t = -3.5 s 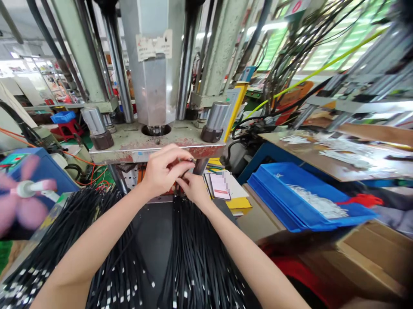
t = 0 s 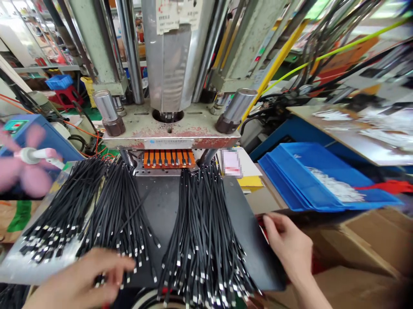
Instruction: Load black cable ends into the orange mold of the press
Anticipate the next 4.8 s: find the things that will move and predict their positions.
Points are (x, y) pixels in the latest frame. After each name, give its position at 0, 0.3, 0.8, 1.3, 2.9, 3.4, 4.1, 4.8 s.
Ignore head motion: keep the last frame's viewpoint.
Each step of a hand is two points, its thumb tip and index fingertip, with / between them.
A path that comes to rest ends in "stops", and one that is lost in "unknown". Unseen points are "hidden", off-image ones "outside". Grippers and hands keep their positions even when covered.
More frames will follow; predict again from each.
pair of black cables: hidden hidden hidden (171, 180) (138, 217) stops
right hand: (261, 221)/(259, 218) (186, 186)/(194, 187) (199, 199)/(199, 197) (179, 203)/(171, 203) (225, 213)/(221, 209) (221, 212)/(222, 217) (230, 204)/(228, 210) (195, 170)/(193, 165)

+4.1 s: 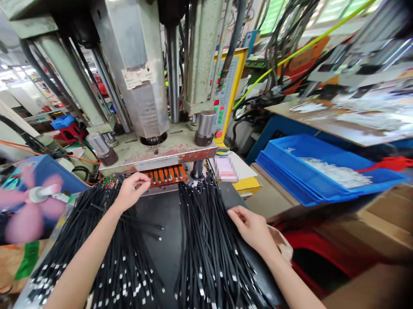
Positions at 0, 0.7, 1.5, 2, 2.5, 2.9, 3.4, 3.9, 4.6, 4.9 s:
bunch of black cables: (164, 175) (164, 175) (165, 178) (165, 179) (160, 178) (169, 193) (121, 199) (74, 204) (84, 245) hidden
pair of black cables: (134, 226) (134, 226) (134, 226) (134, 226) hidden hidden hidden hidden (130, 227) (144, 197)
black plastic runner: hidden hidden hidden hidden hidden (177, 172) (254, 199) hidden hidden hidden
left hand: (150, 184)/(149, 183) (142, 176)/(143, 179) unknown
right hand: (228, 212)/(229, 219) (189, 184)/(187, 179) unknown

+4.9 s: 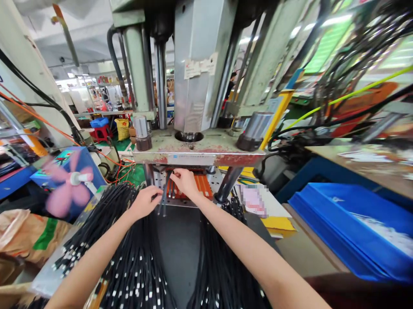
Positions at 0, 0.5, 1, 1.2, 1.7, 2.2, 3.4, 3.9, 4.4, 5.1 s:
pair of black cables: (165, 191) (171, 178) (172, 185) (174, 186) (173, 181) stops
pair of black cables: hidden hidden hidden hidden hidden (192, 210) (181, 187) (183, 182) stops
left hand: (160, 196)/(163, 195) (175, 203)/(178, 189) (180, 167)/(181, 166) (171, 183)/(171, 177) (163, 194)/(162, 196) (199, 176)/(196, 177) (186, 176)/(186, 173) (161, 189)/(156, 188) (158, 191)/(158, 193) (206, 158)/(207, 162)
right hand: (170, 174)/(172, 180) (174, 176)/(172, 176) (176, 184)/(178, 184) (198, 191)/(200, 191) (212, 210)/(212, 214) (191, 201)/(192, 209) (186, 179)/(186, 179) (210, 209)/(215, 213) (208, 209)/(211, 211) (191, 209)/(192, 213)

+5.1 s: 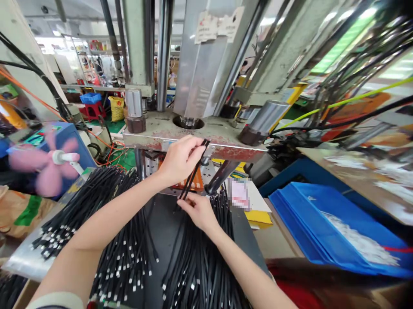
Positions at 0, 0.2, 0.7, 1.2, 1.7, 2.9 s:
pair of black cables: (192, 175) (193, 163) (188, 170) (184, 176) (184, 173) hidden
left hand: (204, 147)/(204, 152) (206, 153)/(211, 149) (185, 192)/(191, 181) (192, 157)/(190, 154) (153, 187)/(152, 188) (214, 172)/(199, 171)
right hand: (179, 200)/(180, 203) (187, 169)/(188, 174) (190, 166)/(186, 168) (188, 173)/(187, 172) (213, 213)/(216, 220) (190, 204)/(187, 210)

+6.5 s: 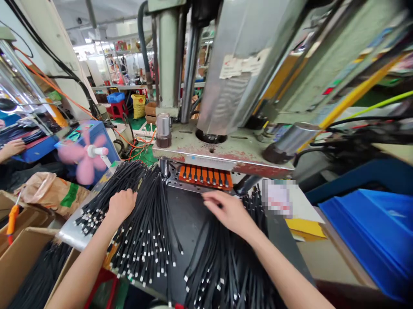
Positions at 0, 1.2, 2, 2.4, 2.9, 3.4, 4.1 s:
pair of black cables: hidden (184, 208) (204, 187) (160, 199) (165, 203) (163, 203) (174, 211)
left hand: (136, 194)/(130, 197) (192, 195)/(192, 198) (206, 190)/(201, 193) (149, 179)/(147, 184) (152, 186)/(150, 190) (150, 183)/(138, 170) (188, 179)/(191, 178)
right hand: (196, 201)/(191, 196) (221, 237)/(216, 232) (195, 217)/(197, 219) (190, 237)/(189, 236) (208, 272)/(207, 267) (212, 242)/(211, 240) (289, 219)/(285, 222)

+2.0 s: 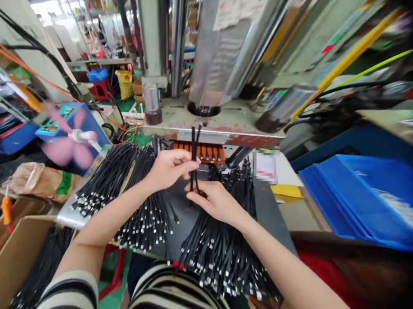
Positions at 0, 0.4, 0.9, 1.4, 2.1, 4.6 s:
pair of black cables: (194, 163) (153, 181) (158, 184) (156, 183) (167, 190) (167, 190)
bunch of black cables: (201, 152) (201, 152) (201, 152) (201, 152) (201, 152) (194, 157)
left hand: (196, 165)/(192, 169) (140, 162)/(138, 167) (144, 169)/(142, 173) (141, 166)/(127, 154) (179, 157)/(182, 156) (182, 138)/(180, 139)
right hand: (187, 193)/(189, 194) (184, 211)/(183, 210) (200, 238)/(200, 234) (203, 213)/(203, 211) (272, 186)/(267, 188) (207, 143)/(210, 144)

